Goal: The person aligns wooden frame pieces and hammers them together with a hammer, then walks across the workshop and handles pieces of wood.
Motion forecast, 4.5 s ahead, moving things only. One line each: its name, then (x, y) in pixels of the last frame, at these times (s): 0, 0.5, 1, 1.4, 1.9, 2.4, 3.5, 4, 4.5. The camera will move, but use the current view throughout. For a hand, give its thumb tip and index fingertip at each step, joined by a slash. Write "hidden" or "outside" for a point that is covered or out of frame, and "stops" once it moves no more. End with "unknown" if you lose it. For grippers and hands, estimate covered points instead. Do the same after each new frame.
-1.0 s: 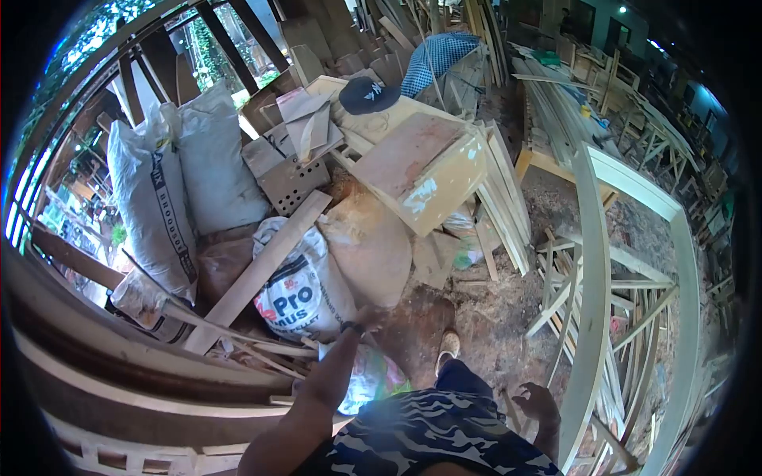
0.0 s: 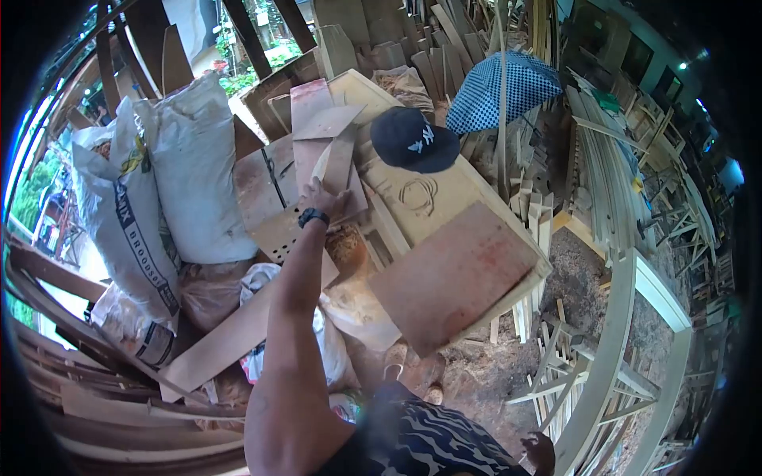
wide tapered plywood sheet: (317, 152) (317, 152) (326, 153) (316, 138) (285, 177) (288, 197) hidden hidden (274, 166)
narrow wooden strip: (337, 161) (287, 172) (285, 179) (285, 179) hidden hidden hidden hidden hidden
small angled plywood offcut: (326, 123) (289, 129) (286, 126) (286, 126) hidden hidden hidden hidden hidden
left hand: (344, 190)/(311, 176) (295, 198)/(278, 191) (342, 221)/(334, 190) (330, 202)/(321, 179) (267, 233)/(269, 228) (289, 269)/(302, 269) unknown
right hand: (521, 439)/(528, 431) (517, 422)/(525, 415) (511, 419)/(518, 412) (505, 415)/(513, 409) (506, 408)/(513, 401) (511, 401)/(518, 394) unknown

